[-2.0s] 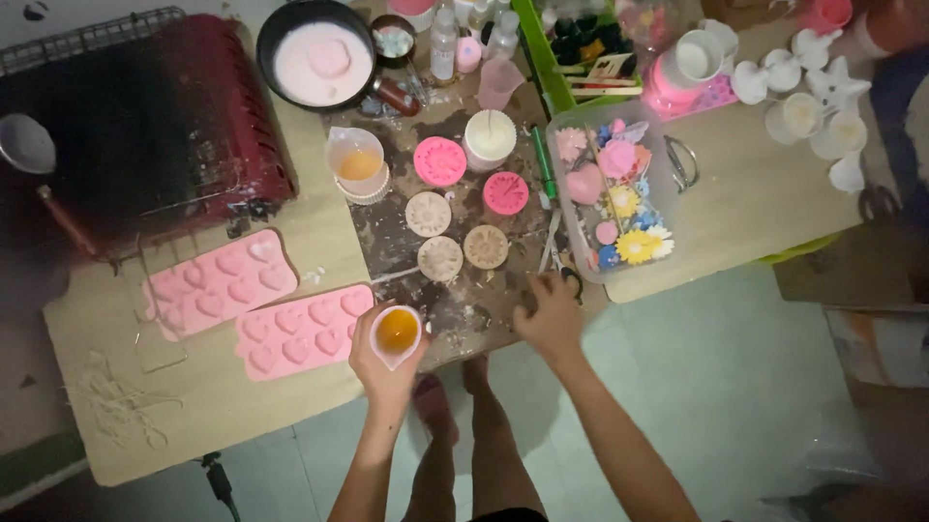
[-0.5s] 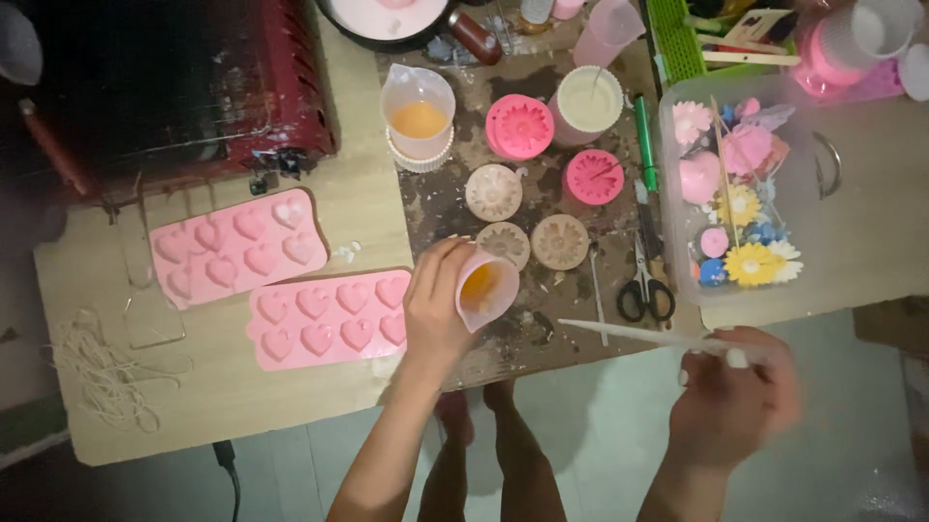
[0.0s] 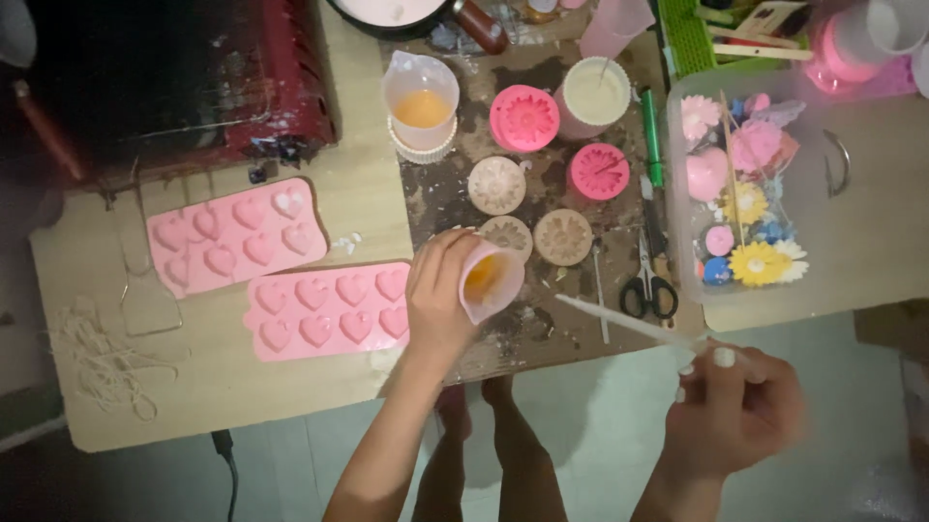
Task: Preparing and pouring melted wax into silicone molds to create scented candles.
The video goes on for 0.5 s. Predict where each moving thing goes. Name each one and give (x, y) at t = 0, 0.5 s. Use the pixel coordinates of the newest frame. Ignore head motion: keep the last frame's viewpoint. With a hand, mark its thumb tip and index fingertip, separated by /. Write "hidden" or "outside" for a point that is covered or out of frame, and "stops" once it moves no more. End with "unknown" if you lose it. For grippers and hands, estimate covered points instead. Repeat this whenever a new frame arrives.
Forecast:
small pink pouring cup of yellow wax: (489, 280) (443, 224)
clear plastic pipette: (653, 331) (493, 79)
left hand: (489, 279)/(472, 239) (466, 240)/(435, 208)
right hand: (723, 349)/(717, 368) (531, 68)/(535, 88)

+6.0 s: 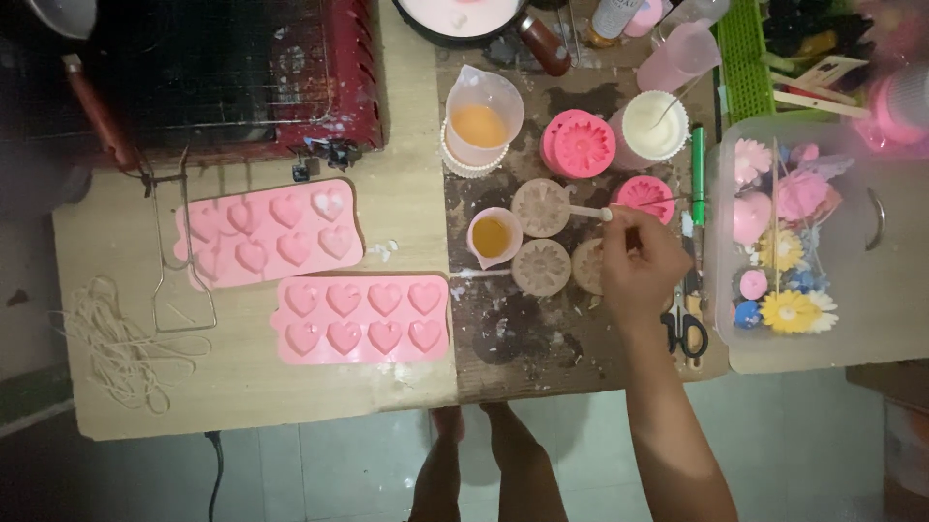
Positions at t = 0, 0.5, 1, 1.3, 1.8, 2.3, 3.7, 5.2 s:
clear plastic pipette: (598, 213) (604, 145) (563, 131) (563, 138) (545, 256) (544, 254) (734, 228) (727, 216)
right hand: (615, 214)/(616, 209) (650, 150)/(641, 163) (597, 129)/(601, 127) (597, 133)/(597, 136) (566, 254)/(568, 250) (551, 258)/(559, 252) (771, 235)/(758, 239) (761, 215)/(752, 226)

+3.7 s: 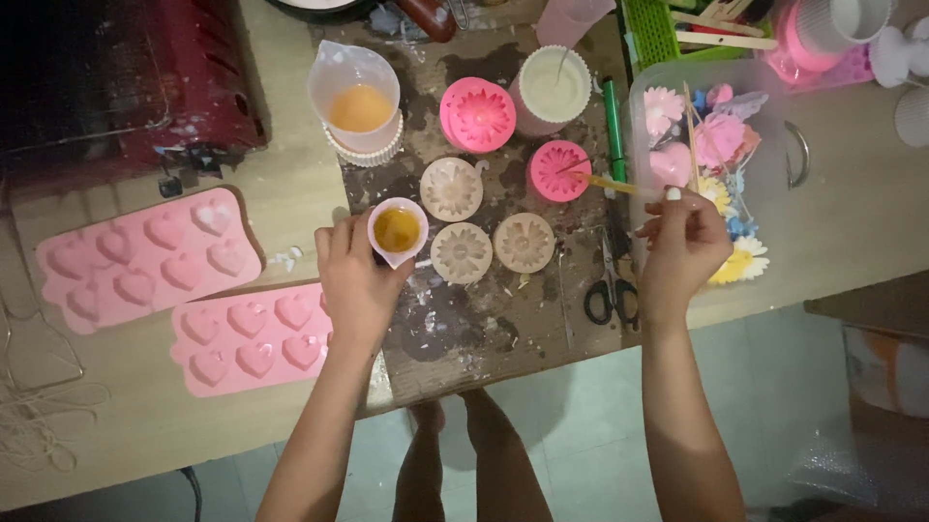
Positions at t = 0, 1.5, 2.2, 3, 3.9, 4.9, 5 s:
small pink pouring cup of yellow wax: (398, 229) (397, 227) (395, 228) (404, 253) (431, 281) (427, 272) (423, 270)
clear plastic pipette: (642, 190) (627, 179) (659, 188) (594, 268) (487, 307) (577, 290) (613, 279)
left hand: (407, 267)/(379, 214) (412, 261)/(380, 209) (413, 254)/(382, 204) (415, 266)/(385, 223) (409, 289)/(399, 240) (406, 285)/(395, 232) (412, 291)/(393, 232)
right hand: (676, 193)/(666, 198) (657, 174)/(652, 187) (704, 194)/(695, 206) (617, 269)/(618, 270) (509, 316)/(510, 310) (637, 303)/(614, 294) (670, 299)/(649, 290)

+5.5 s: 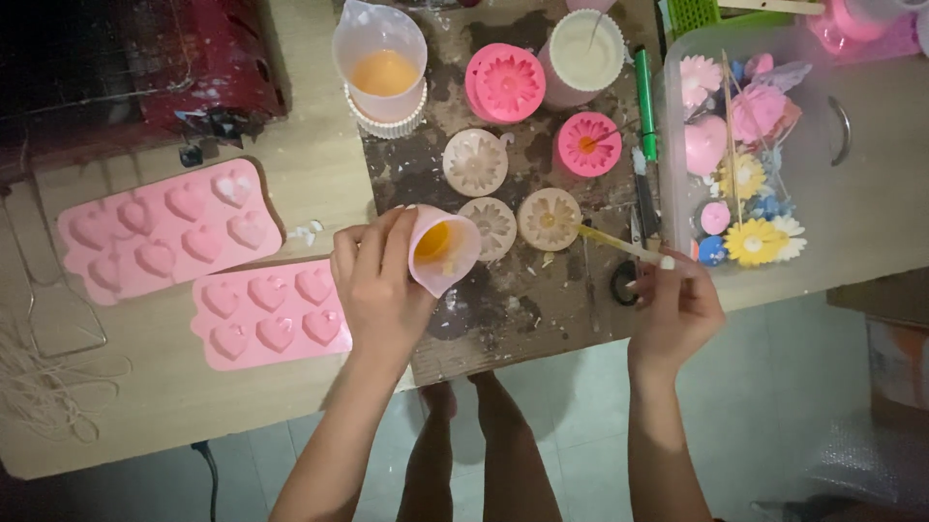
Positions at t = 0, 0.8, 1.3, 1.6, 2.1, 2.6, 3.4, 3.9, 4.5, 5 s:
small pink pouring cup of yellow wax: (441, 248) (433, 247) (433, 247) (434, 247) (432, 248) (434, 255) (439, 260) (427, 248) (407, 248) (405, 249)
clear plastic pipette: (634, 249) (618, 250) (617, 244) (615, 241) (625, 246) (575, 302) (494, 285) (535, 270) (563, 247) (551, 245)
left hand: (431, 263)/(412, 210) (422, 260)/(402, 211) (431, 266)/(403, 212) (430, 262)/(404, 212) (417, 268)/(403, 213) (422, 273)/(403, 217) (408, 271)/(403, 220) (404, 270)/(394, 214) (397, 271)/(374, 216) (392, 271)/(370, 216)
right hand: (670, 261)/(664, 252) (647, 258)/(643, 257) (644, 250)/(640, 249) (641, 247)/(637, 245) (659, 258)/(656, 256) (646, 316)/(637, 322) (512, 299)/(519, 279) (573, 276)/(567, 265) (596, 250)/(591, 248) (572, 250)/(569, 245)

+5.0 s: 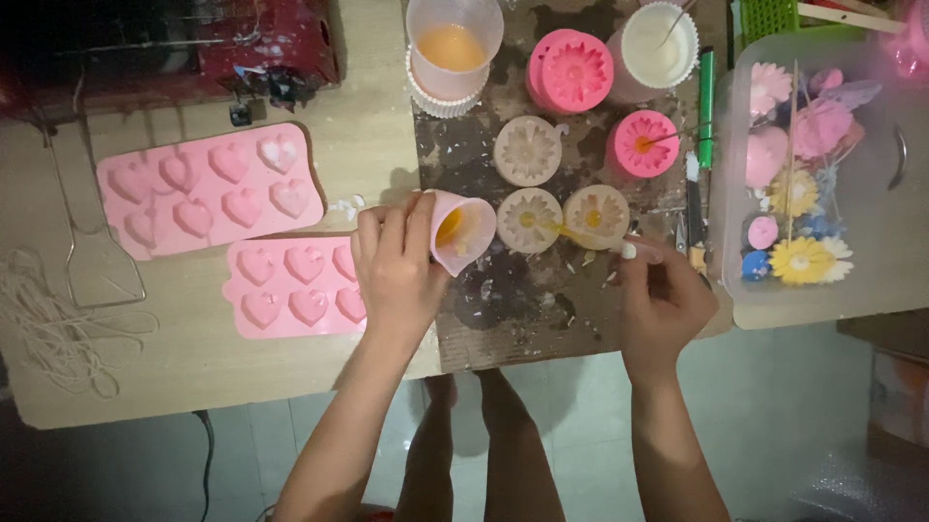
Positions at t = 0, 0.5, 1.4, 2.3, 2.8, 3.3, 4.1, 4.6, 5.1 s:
small pink pouring cup of yellow wax: (462, 231) (462, 230) (461, 230) (466, 223) (426, 186) (454, 165) stops
clear plastic pipette: (610, 242) (607, 235) (615, 239) (540, 273) (623, 297) (691, 260) (635, 260) stops
left hand: (439, 253)/(429, 193) (438, 252)/(430, 192) (440, 252)/(430, 192) (453, 247)/(440, 187) (448, 212)/(417, 168) (464, 296)/(411, 243) outside/(469, 521) outside (331, 447)/(341, 427)
right hand: (633, 249)/(628, 243) (632, 241)/(627, 236) (647, 249)/(647, 248) (567, 297)/(574, 290) (634, 335)/(648, 317) (689, 308)/(704, 293) outside (470, 475)/(465, 446) (617, 286)/(619, 281)

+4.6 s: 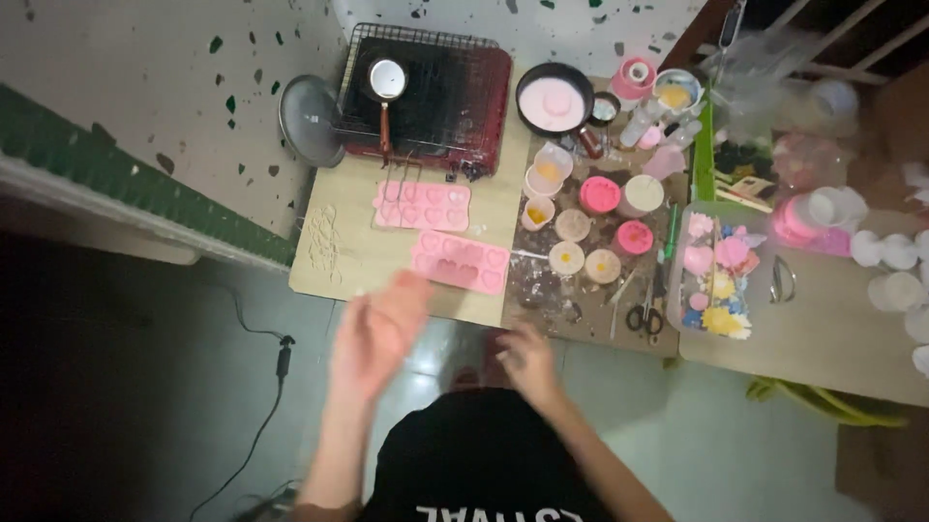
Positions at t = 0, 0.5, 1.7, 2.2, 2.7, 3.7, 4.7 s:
thin wooden stirring stick: (713, 261) (713, 261) (697, 257) (537, 166) (532, 167) (533, 171) (540, 173)
left hand: (364, 291)/(406, 273) (400, 374)/(405, 371) (392, 372)/(387, 375) (377, 400)/(374, 405) (379, 404)/(378, 411) (377, 393)/(376, 399) (377, 396)/(373, 399)
right hand: (501, 353)/(502, 337) (605, 318)/(607, 318) (670, 253)/(674, 260) (543, 159)/(547, 161) (534, 158)/(537, 158) (530, 157)/(536, 158) (539, 165)/(545, 165)

